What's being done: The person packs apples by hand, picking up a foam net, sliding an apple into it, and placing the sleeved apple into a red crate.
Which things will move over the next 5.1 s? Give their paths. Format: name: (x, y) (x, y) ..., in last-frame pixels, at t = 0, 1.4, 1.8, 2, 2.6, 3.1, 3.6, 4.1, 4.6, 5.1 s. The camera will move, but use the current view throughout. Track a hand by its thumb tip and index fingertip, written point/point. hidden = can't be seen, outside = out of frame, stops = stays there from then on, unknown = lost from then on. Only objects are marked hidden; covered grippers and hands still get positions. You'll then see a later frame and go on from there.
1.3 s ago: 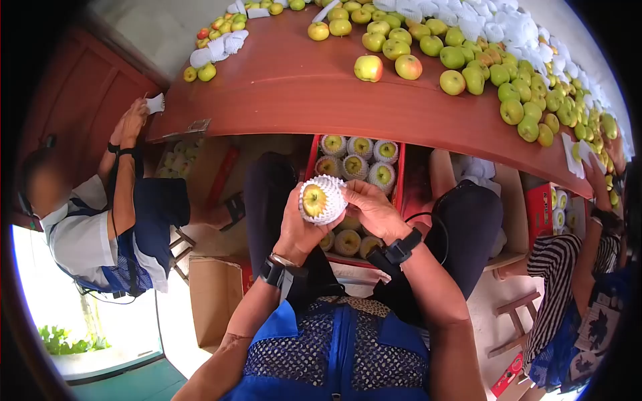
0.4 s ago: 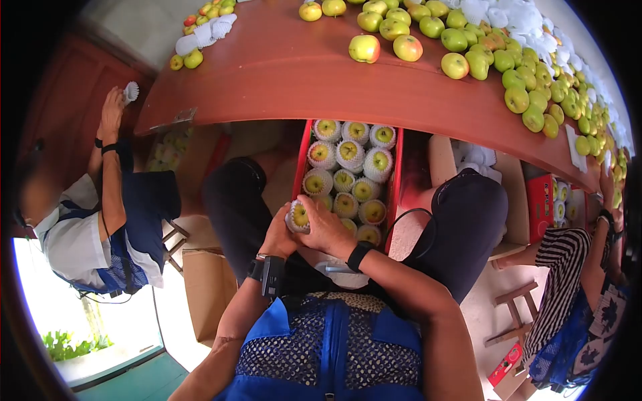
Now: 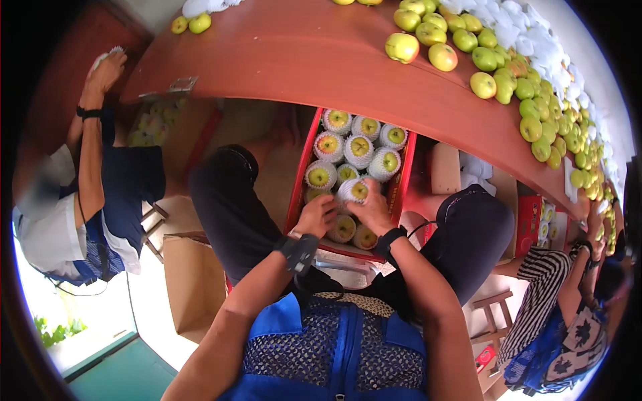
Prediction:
apple in white foam net: (354, 192) (347, 175) stops
white foam net: hidden hidden hidden hidden hidden hidden (530, 232) outside (329, 193) (364, 188)
left hand: (324, 193)/(331, 196) (341, 193)/(343, 191) (340, 200)/(343, 193) (334, 192)/(334, 185) (329, 183)/(333, 178) (333, 190)/(335, 185) (330, 187)/(332, 183) (259, 157)/(277, 146) (312, 190)/(315, 163) (323, 175)/(347, 167)
right hand: (347, 203)/(364, 181) (349, 187)/(353, 157) (365, 177)/(370, 159) (585, 198)/(583, 172) (482, 236)/(490, 239) (479, 238)/(478, 240) (539, 240)/(531, 234) (426, 15)/outside (352, 195)/(357, 170) (397, 174)/(383, 168)

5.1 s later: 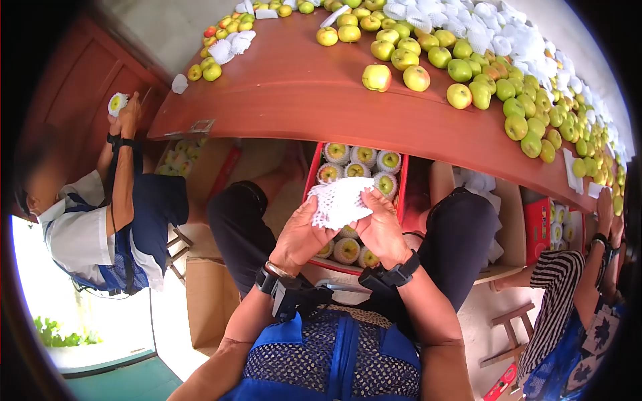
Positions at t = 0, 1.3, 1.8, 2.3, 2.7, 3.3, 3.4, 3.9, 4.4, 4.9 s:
white foam net: (340, 202) (345, 191) (315, 189) (264, 179) (264, 177) (319, 202) (324, 205) (324, 207) (323, 206) (322, 202)
yellow-red apple: (376, 77) (376, 77) (376, 77) (376, 77) (368, 80) (369, 182) (371, 184) (371, 195) (355, 204) (353, 201)
left hand: (306, 193)/(327, 187) (361, 225)/(350, 207) (302, 195)/(323, 196) (232, 179)/(258, 168) (233, 178)/(258, 166) (289, 186)/(326, 180) (297, 185)/(336, 178) (305, 189)/(340, 177) (333, 204)/(339, 195) (331, 203)/(339, 189)
right hand: (366, 187)/(353, 184) (350, 193)/(355, 187) (301, 216)/(304, 204) (364, 73)/(389, 68) (351, 79)/(378, 72) (367, 201)/(374, 157) (372, 207)/(377, 159) (360, 227)/(370, 175) (348, 234)/(355, 184) (343, 230)/(354, 182)

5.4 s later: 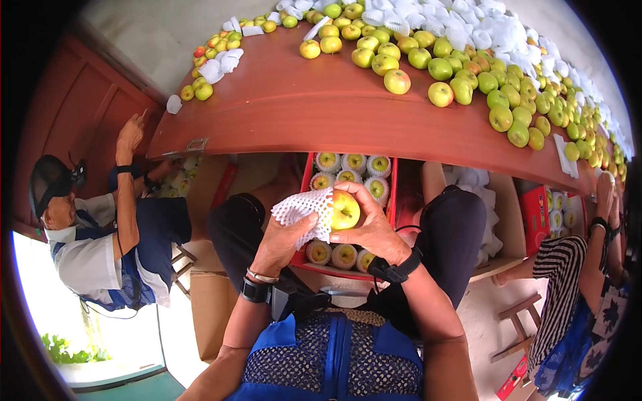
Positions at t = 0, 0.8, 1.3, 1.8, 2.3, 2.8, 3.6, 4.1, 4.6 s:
white foam net: (304, 215) (307, 199) (324, 180) (328, 185) (336, 193) (333, 201) (331, 197) (331, 205) (326, 203)
yellow-red apple: (340, 210) (337, 206) (323, 204) (328, 212) (328, 218) (335, 216) (328, 215) (331, 221) (323, 215)
left hand: (316, 215)/(319, 198) (319, 213)/(322, 182) (323, 213)/(309, 183) (332, 223)/(316, 188) (322, 216)/(315, 205) (335, 218)/(328, 202) (324, 215)/(316, 195) (322, 212)/(330, 201) (309, 206)/(319, 197)
right hand: (330, 238)/(335, 188) (328, 223)/(338, 185) (343, 209)/(350, 179) (351, 203)/(353, 198) (347, 206)/(349, 203) (351, 198)/(352, 193) (350, 203)/(352, 199) (344, 211)/(348, 205) (335, 217)/(346, 197)

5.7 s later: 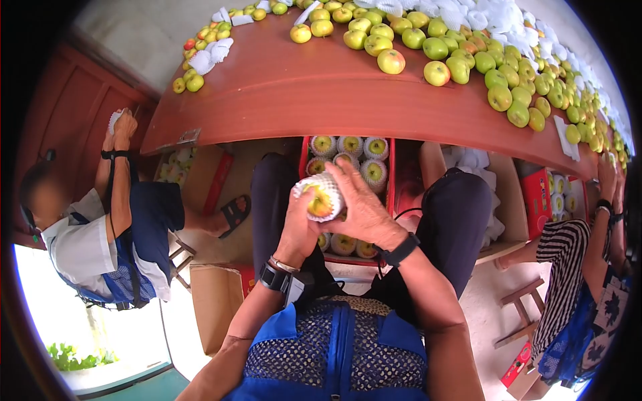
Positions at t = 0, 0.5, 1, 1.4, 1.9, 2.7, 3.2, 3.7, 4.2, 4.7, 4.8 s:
white foam net: (322, 195) (335, 204) (335, 203) (338, 204) (320, 207) (317, 201) (330, 203) (329, 206) (330, 226) (326, 211) (310, 200)
yellow-red apple: (319, 198) (337, 198) (336, 191) (338, 190) (320, 189) (312, 189) (330, 200) (327, 200) (324, 215) (322, 209) (309, 201)
left hand: (309, 189)/(315, 179) (343, 229)/(337, 172) (317, 194)/(324, 172) (315, 202)/(324, 179) (296, 191)/(323, 178) (312, 203)/(302, 172) (341, 229)/(327, 171) (338, 227)/(312, 157) (335, 217)/(344, 204) (300, 185)/(321, 181) (285, 181)/(314, 179)
right hand: (323, 222)/(332, 165) (330, 230)/(335, 179) (324, 215)/(343, 177) (328, 209)/(344, 178) (341, 218)/(346, 157) (341, 193)/(347, 158) (331, 232)/(329, 175) (334, 235)/(327, 178) (334, 245)/(319, 199) (341, 183)/(319, 200) (349, 171)/(334, 187)

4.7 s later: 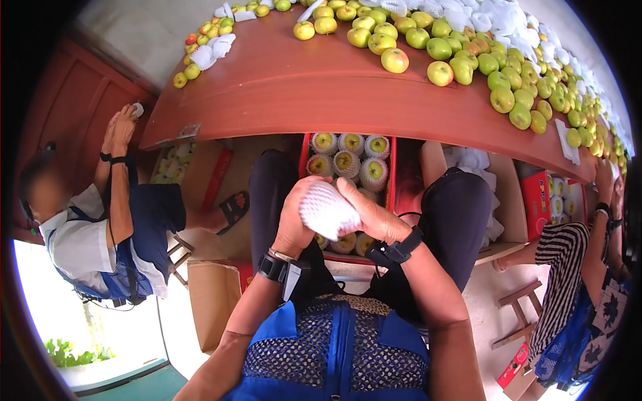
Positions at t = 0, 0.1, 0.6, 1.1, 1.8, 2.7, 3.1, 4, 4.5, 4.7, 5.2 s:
white foam net: (327, 210) (311, 198) (324, 196) (325, 200) (320, 200) (313, 191) (310, 191) (334, 199) (298, 233) (345, 218) (372, 200)
yellow-red apple: (323, 208) (310, 199) (321, 200) (324, 203) (331, 206) (312, 187) (316, 192) (332, 195) (295, 231) (343, 218) (372, 200)
left hand: (301, 183)/(323, 179) (286, 179)/(316, 177) (301, 191)/(325, 181) (308, 197)/(328, 185) (313, 193)/(331, 185) (276, 187)/(315, 168) (320, 203)/(306, 167) (305, 185)/(335, 179) (298, 230)/(303, 221) (345, 221)/(348, 212) (368, 201)/(365, 197)
right hand: (343, 181)/(320, 198) (352, 170)/(335, 185) (352, 187)/(352, 184) (348, 199)/(346, 187) (324, 220)/(329, 183) (323, 220)/(338, 167) (352, 184)/(348, 158) (356, 176)/(329, 178) (312, 283)/(309, 275) (313, 274)/(305, 269) (316, 286)/(300, 271)

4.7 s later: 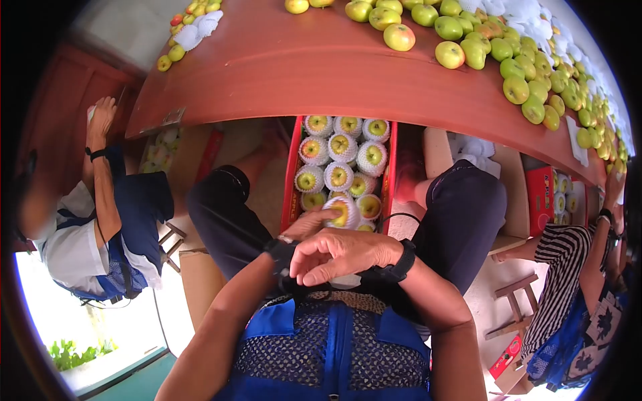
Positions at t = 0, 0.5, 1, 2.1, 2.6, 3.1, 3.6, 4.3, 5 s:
white foam net: (340, 213) (370, 187) stops
yellow-red apple: (338, 213) (370, 188) (372, 182) stops
white foam net: hidden hidden hidden hidden hidden (508, 199) (29, 190) (314, 236) (323, 201)
left hand: (340, 216)/(343, 204) (365, 189)/(362, 184) (368, 183)/(364, 183) (335, 195)/(335, 190) (338, 198)/(338, 195) (305, 187)/(304, 183) (195, 195)/(208, 172) (306, 226)/(303, 204) (313, 224)/(305, 201)
right hand: (304, 285)/(296, 276) (309, 294)/(291, 275) (313, 286)/(295, 264) (580, 222)/(580, 210) (450, 234)/(452, 221) (514, 195)/(510, 191) unknown

